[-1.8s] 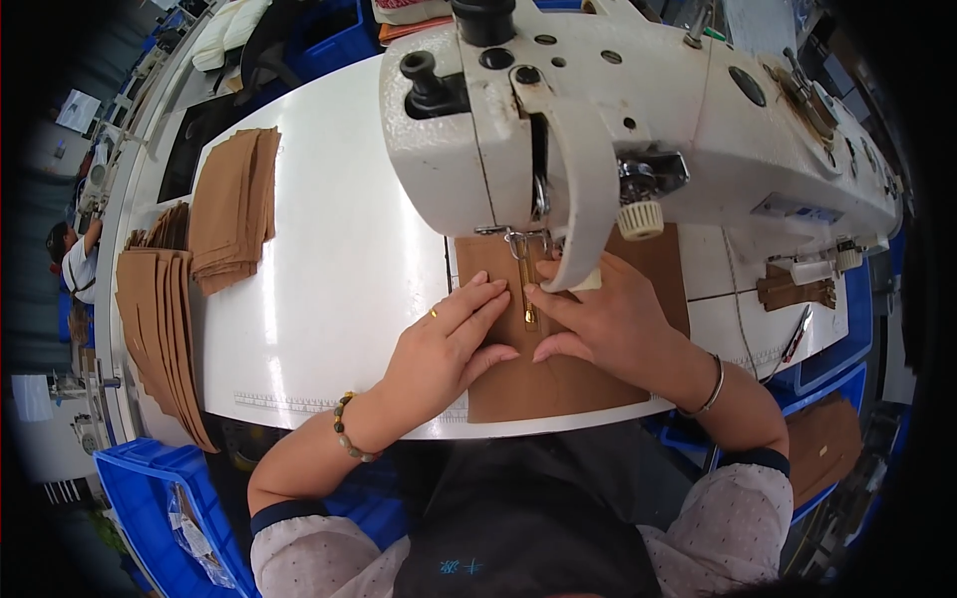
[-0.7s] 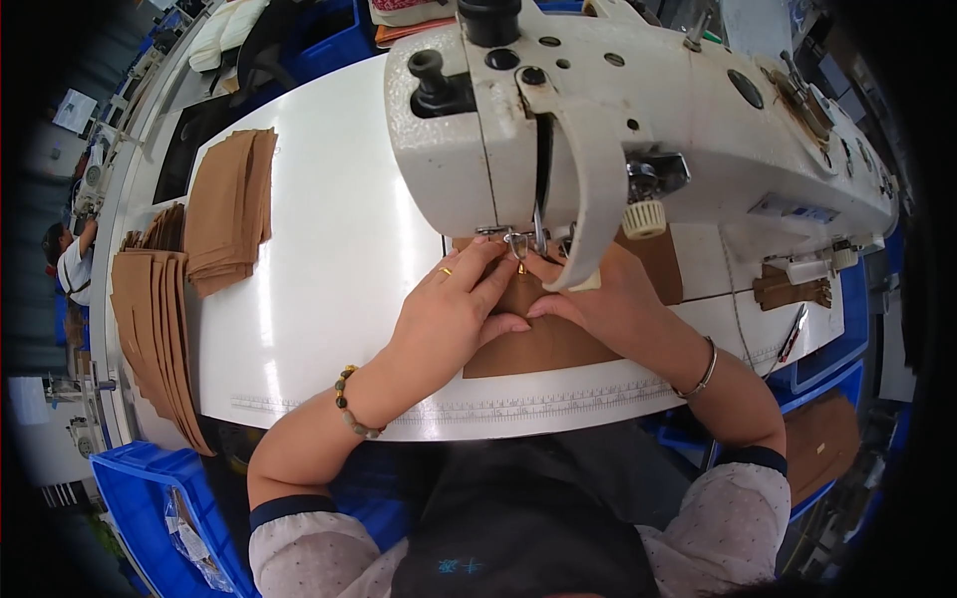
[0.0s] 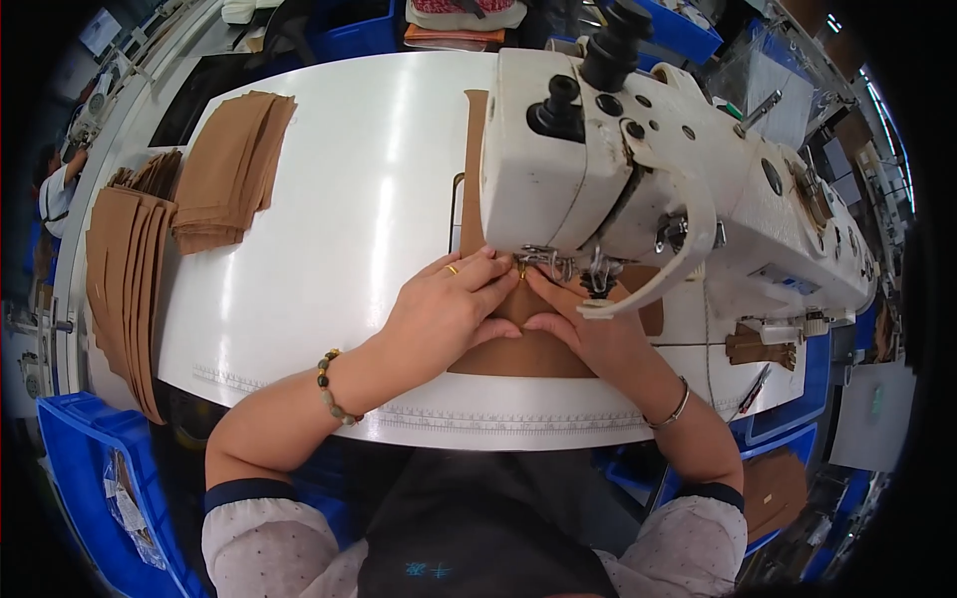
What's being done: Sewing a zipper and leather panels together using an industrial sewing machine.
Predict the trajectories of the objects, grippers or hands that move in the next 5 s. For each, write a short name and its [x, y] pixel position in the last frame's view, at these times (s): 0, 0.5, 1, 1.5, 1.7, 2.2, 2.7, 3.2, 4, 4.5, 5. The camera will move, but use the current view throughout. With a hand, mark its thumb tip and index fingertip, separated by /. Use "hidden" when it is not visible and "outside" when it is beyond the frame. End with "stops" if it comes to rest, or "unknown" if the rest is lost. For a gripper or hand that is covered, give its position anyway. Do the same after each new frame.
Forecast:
large brown panel with zipper and gold tag: [550, 272] [547, 269] [535, 271] [525, 240] [524, 239] [530, 266] [551, 281] [552, 284] [550, 288] [549, 282] [552, 280]
left hand: [511, 336]/[510, 275] [511, 330]/[514, 274] [449, 281]/[475, 263] [496, 308]/[503, 290] [491, 312]/[504, 291] [473, 322]/[472, 320] [501, 334]/[503, 295] [494, 352]/[504, 296] [504, 358]/[505, 296] [506, 334]/[504, 276] [506, 333]/[501, 275]
right hand: [534, 328]/[537, 282] [530, 323]/[533, 274] [517, 363]/[508, 336] [576, 305]/[577, 295] [576, 305]/[574, 295] [530, 331]/[523, 294] [519, 341]/[519, 297] [519, 341]/[524, 304] [530, 332]/[534, 310] [538, 305]/[539, 290] [537, 307]/[537, 292]

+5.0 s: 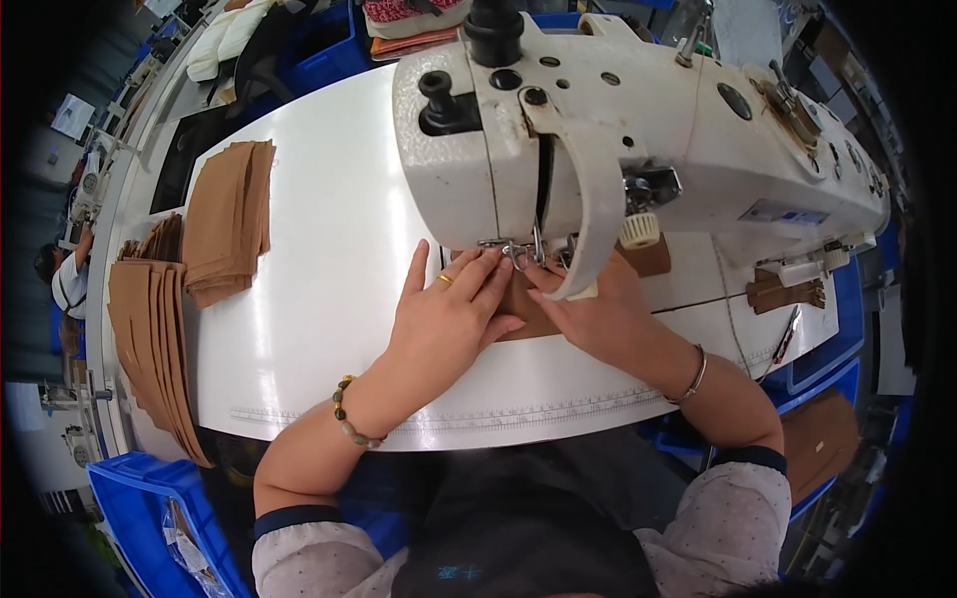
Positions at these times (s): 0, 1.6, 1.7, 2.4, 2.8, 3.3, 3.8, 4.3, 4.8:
large brown panel with zipper and gold tag: [550, 263] [590, 312] [590, 312] [600, 318] [599, 319] [592, 318] [593, 317] [596, 309] [601, 277]
left hand: [515, 325]/[500, 269] [520, 341]/[506, 275] [520, 341]/[505, 275] [513, 329]/[495, 290] [511, 328]/[496, 289] [509, 327]/[498, 265] [512, 329]/[497, 268] [508, 314]/[497, 260] [478, 284]/[485, 246]
right hand: [540, 294]/[537, 279] [532, 330]/[535, 282] [532, 330]/[536, 283] [524, 320]/[536, 270] [525, 322]/[535, 271] [598, 224]/[602, 208] [582, 247]/[599, 246] [535, 323]/[562, 306] [384, 338]/[483, 215]

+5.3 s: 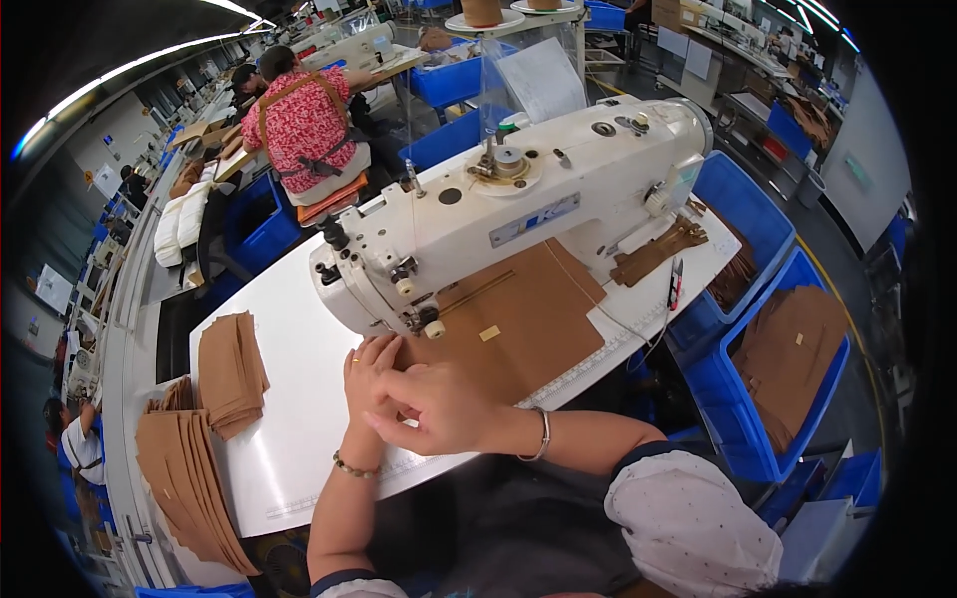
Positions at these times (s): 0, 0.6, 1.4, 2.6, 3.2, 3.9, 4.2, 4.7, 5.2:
large brown panel with zipper and gold tag: [493, 326] [486, 334] [509, 417] [513, 416] [513, 419] [795, 355] [789, 342] stops
thread snips: [674, 284] [679, 274] [552, 326] [659, 295] hidden hidden hidden hidden hidden
left hand: [419, 372]/[400, 339] [452, 425]/[439, 374] [463, 485]/[474, 457] [466, 478]/[478, 464] [430, 479]/[421, 467] [401, 474]/[397, 459] [404, 474]/[401, 458] [408, 477]/[402, 458] [405, 480]/[394, 466]
right hand: [373, 416]/[370, 399] [676, 293]/[684, 275] [566, 338]/[557, 315] [654, 302]/[651, 280] [505, 375]/[529, 353] [799, 330]/[810, 327] [687, 251]/[681, 240] [682, 243]/[676, 233] [645, 380]/[646, 372]

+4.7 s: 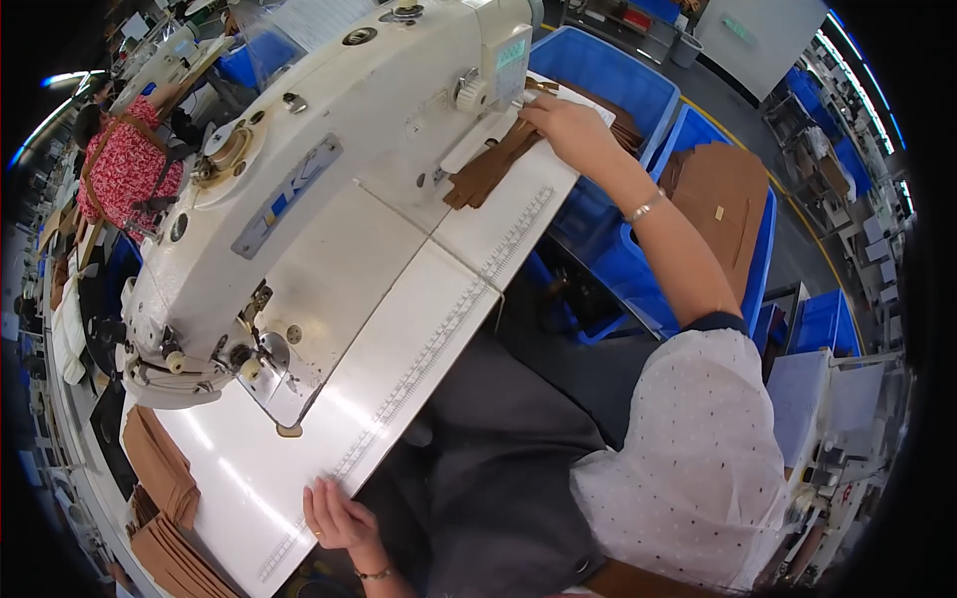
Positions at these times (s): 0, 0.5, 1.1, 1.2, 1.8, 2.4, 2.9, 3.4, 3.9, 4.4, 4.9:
brown zipper with gold teeth: hidden hidden [564, 339] [558, 350] [368, 419] [370, 422] [386, 424] [374, 400] [378, 405] [374, 405] [369, 398]
small brown fabric piece: [158, 462] [158, 462] [158, 462] [158, 462] [158, 462] [154, 451] [338, 453] [354, 424] [351, 420] [347, 420] [341, 412]
left hand: [339, 499]/[325, 482] [340, 500]/[324, 490] [336, 500]/[324, 481] [338, 498]/[326, 479] [192, 485]/[186, 484] [152, 459]/[155, 454] [347, 480]/[349, 465] [288, 367]/[277, 365] [291, 388]/[277, 358] [293, 387]/[275, 381] [310, 417]/[297, 393]
right hand: [538, 134]/[527, 124] [555, 283]/[552, 274] [572, 342]/[570, 336] [569, 350]/[567, 342] [368, 403]/[346, 404] [371, 404]/[346, 405] [373, 398]/[347, 400] [344, 378]/[317, 384] [358, 368]/[319, 375] [349, 359]/[308, 368] [341, 357]/[304, 360]

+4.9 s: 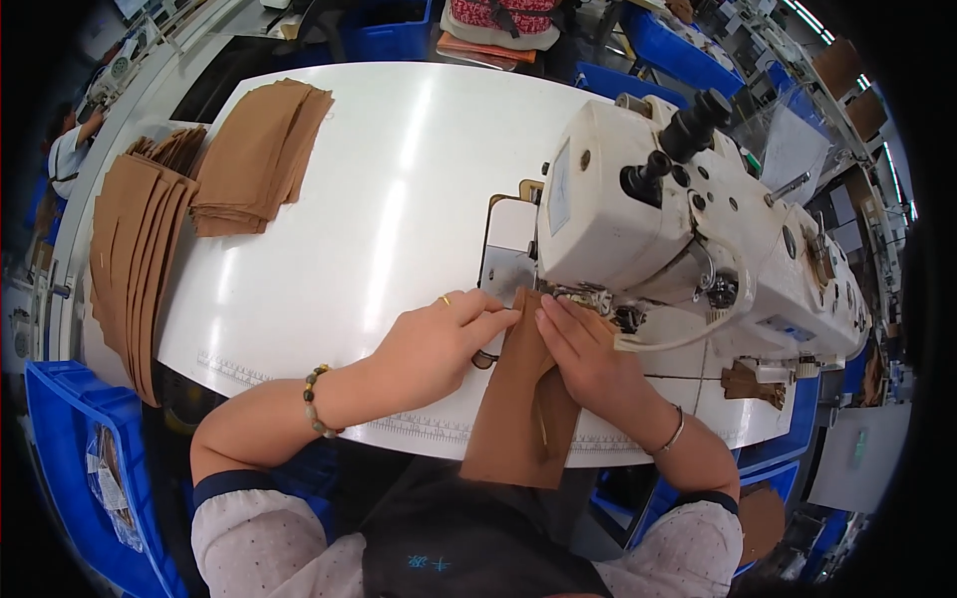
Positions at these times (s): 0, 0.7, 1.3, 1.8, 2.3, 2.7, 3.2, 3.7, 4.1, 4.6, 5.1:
brown zipper with gold teeth: [547, 404] [552, 401] [560, 395] [560, 392] [545, 412] [541, 391] [541, 389] [540, 386] [539, 383] [538, 379] [532, 379]
small brown fabric piece: [523, 389] [533, 386] [542, 386] [542, 380] [542, 366] [546, 366] [547, 368] [547, 372] [546, 371] [545, 376] [541, 383]
left hand: [487, 351]/[509, 325] [514, 368]/[522, 312] [520, 360]/[528, 300] [521, 348]/[531, 289] [467, 477]/[493, 449] [465, 479]/[490, 458] [465, 472]/[491, 458] [518, 369]/[534, 311] [494, 445]/[515, 381] [509, 417]/[516, 376] [512, 402]/[519, 318]
right hand: [565, 350]/[545, 314] [565, 350]/[544, 319] [575, 345]/[555, 314] [573, 328]/[554, 300] [547, 395]/[522, 377] [529, 445]/[512, 424] [537, 453]/[530, 433] [533, 463]/[526, 442] [542, 475]/[531, 454] [544, 371]/[527, 342] [541, 366]/[538, 329]

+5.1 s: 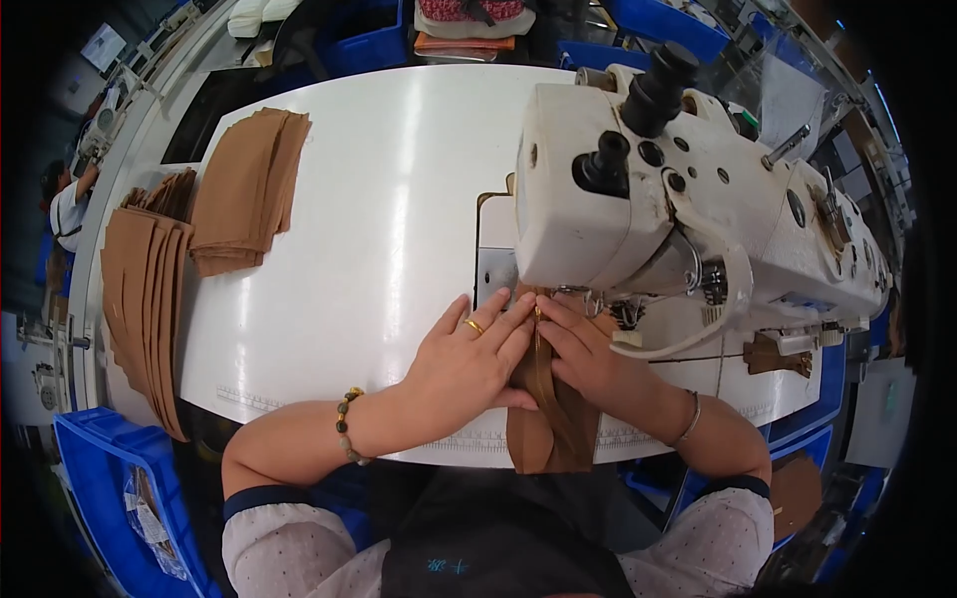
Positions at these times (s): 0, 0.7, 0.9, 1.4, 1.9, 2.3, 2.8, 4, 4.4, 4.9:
small brown fabric piece: [553, 381] [554, 381] [555, 388] [555, 387] [555, 386] [558, 387] [559, 379] [575, 363] [578, 363] [577, 374]
left hand: [526, 403]/[524, 317] [525, 403]/[522, 320] [525, 413]/[530, 328] [529, 416]/[523, 315] [531, 413]/[518, 312] [537, 412]/[533, 313] [540, 402]/[533, 305] [518, 430]/[540, 404] [523, 443]/[541, 408] [536, 455]/[547, 431]
right hand: [553, 362]/[545, 326] [550, 376]/[540, 338] [552, 387]/[541, 348] [548, 394]/[531, 333] [550, 394]/[531, 329] [557, 393]/[546, 327] [560, 384]/[547, 320] [543, 461]/[532, 458] [546, 463]/[534, 459] [551, 365]/[557, 320]

